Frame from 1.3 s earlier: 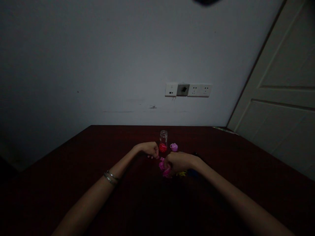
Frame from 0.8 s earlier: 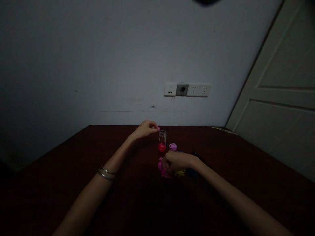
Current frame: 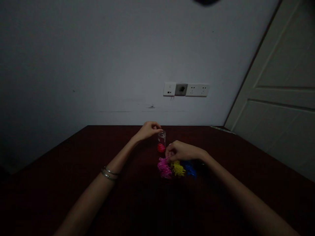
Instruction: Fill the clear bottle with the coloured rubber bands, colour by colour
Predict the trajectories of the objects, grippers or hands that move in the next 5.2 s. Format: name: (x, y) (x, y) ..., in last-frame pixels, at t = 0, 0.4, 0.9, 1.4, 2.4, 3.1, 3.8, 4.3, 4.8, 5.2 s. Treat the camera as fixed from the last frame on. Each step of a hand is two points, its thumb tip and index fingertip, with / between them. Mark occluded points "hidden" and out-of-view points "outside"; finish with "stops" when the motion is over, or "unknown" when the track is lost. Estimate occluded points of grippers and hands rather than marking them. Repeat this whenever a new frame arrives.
bunch of pink rubber bands: (167, 159) (167, 134) (163, 129) hidden hidden hidden hidden hidden hidden hidden
bunch of pink rubber bands: hidden hidden hidden hidden (161, 162) (160, 152) (163, 126) (161, 130) hidden hidden
left hand: (163, 131)/(161, 130) (161, 139)/(163, 133) (162, 140)/(163, 137) (162, 141)/(163, 139) (161, 165)/(162, 162) (160, 154)/(159, 154) (164, 128)/(163, 128) (162, 131)/(162, 131) (158, 130)/(159, 129) (152, 136)/(154, 138)
right hand: (171, 161)/(168, 161) (171, 135)/(169, 135) (167, 130)/(165, 129) (165, 131)/(161, 130) (175, 140)/(171, 141) (174, 136)/(171, 137) (176, 134)/(173, 136) (175, 134)/(172, 136) (175, 137)/(172, 138) (172, 160)/(165, 160)

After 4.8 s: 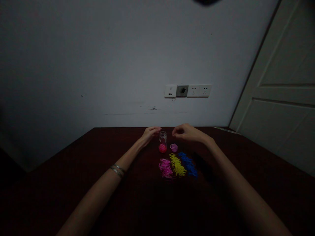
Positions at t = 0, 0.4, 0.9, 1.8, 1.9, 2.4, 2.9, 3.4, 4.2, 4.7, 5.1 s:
bunch of pink rubber bands: hidden hidden (164, 161) (163, 154) (166, 150) (166, 128) (165, 129) hidden hidden hidden hidden
left hand: (160, 131)/(161, 130) (155, 137)/(156, 139) (155, 138)/(157, 140) (155, 139)/(157, 141) (155, 139)/(157, 141) (155, 139)/(157, 141) (155, 139)/(157, 141) (155, 139)/(157, 141) (154, 138)/(157, 140) (156, 135)/(152, 142) (168, 179)/(168, 169)
right hand: (176, 137)/(173, 138) (173, 160)/(166, 160) (169, 164)/(165, 161) (166, 157)/(165, 156) (167, 153)/(165, 152) (170, 130)/(168, 130) (169, 130)/(167, 131) (166, 130)/(162, 130) (197, 142)/(198, 143) (202, 143)/(201, 146) (202, 144)/(201, 146)

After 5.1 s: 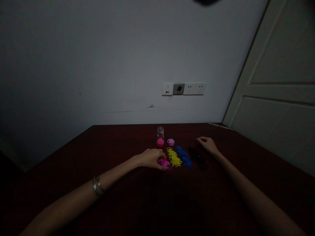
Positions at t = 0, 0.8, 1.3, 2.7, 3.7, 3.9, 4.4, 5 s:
left hand: (165, 170)/(165, 161) (160, 164)/(161, 162) (160, 155)/(160, 155) (156, 123)/(156, 125) (147, 134)/(147, 138) stops
right hand: (197, 139)/(196, 141) (198, 139)/(196, 141) (198, 139)/(196, 141) (198, 140)/(196, 141) (168, 156)/(163, 150) (166, 158)/(161, 151) (165, 156)/(162, 155) (162, 152)/(160, 152)

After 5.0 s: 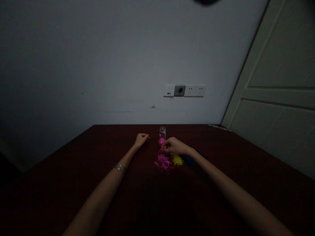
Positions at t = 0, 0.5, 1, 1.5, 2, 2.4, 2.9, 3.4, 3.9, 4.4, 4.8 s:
bunch of pink rubber bands: (162, 150) (164, 125) (162, 126) hidden hidden hidden hidden hidden hidden hidden hidden
pink rubber band: hidden hidden hidden (154, 142) (154, 142) (152, 142) (153, 126) (162, 128) hidden hidden hidden
left hand: (149, 135)/(149, 139) (149, 135)/(149, 139) (149, 135)/(149, 139) (149, 135)/(149, 139) (151, 138)/(151, 139) (152, 142)/(152, 142) (152, 128)/(151, 129) (161, 127)/(162, 128) (152, 130)/(152, 131) (148, 134)/(148, 137) (148, 134)/(148, 138)
right hand: (165, 151)/(163, 151) (167, 127)/(164, 127) (165, 127)/(162, 127) (167, 125)/(163, 126) (191, 137)/(189, 137) (205, 145)/(203, 144) (206, 145)/(204, 145) (206, 145)/(204, 145) (206, 145)/(204, 144) (185, 146)/(181, 144) (168, 163)/(165, 155)

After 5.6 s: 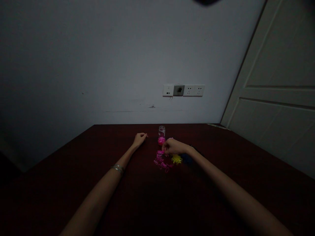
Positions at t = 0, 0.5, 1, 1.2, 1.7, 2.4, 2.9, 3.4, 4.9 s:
bunch of pink rubber bands: (163, 153) (163, 124) (162, 121) (161, 122) hidden hidden hidden hidden hidden
left hand: (147, 134)/(148, 138) (147, 134)/(148, 138) (147, 134)/(148, 138) (147, 134)/(148, 138) (147, 134)/(148, 138) (138, 130)/(138, 130) (138, 131)/(139, 131) (140, 130)/(140, 132) (154, 138)/(155, 138)
right hand: (167, 153)/(164, 154) (167, 127)/(165, 128) (163, 122)/(163, 123) (163, 124)/(162, 124) (163, 126)/(162, 125) (181, 130)/(179, 129) (198, 138)/(197, 138) (197, 139)/(196, 140) (197, 140)/(195, 140)

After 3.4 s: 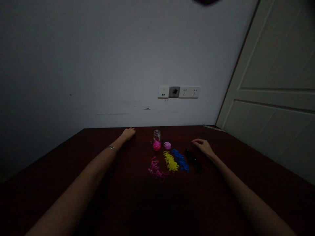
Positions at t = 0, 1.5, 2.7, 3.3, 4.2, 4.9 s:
left hand: (134, 134)/(134, 135) (149, 142)/(151, 142) (153, 126)/(154, 128) (145, 135)/(146, 140) stops
right hand: (194, 143)/(192, 143) (193, 143)/(191, 144) (193, 143)/(191, 143) (187, 142)/(184, 142) (165, 178)/(163, 176) (164, 171)/(160, 172)

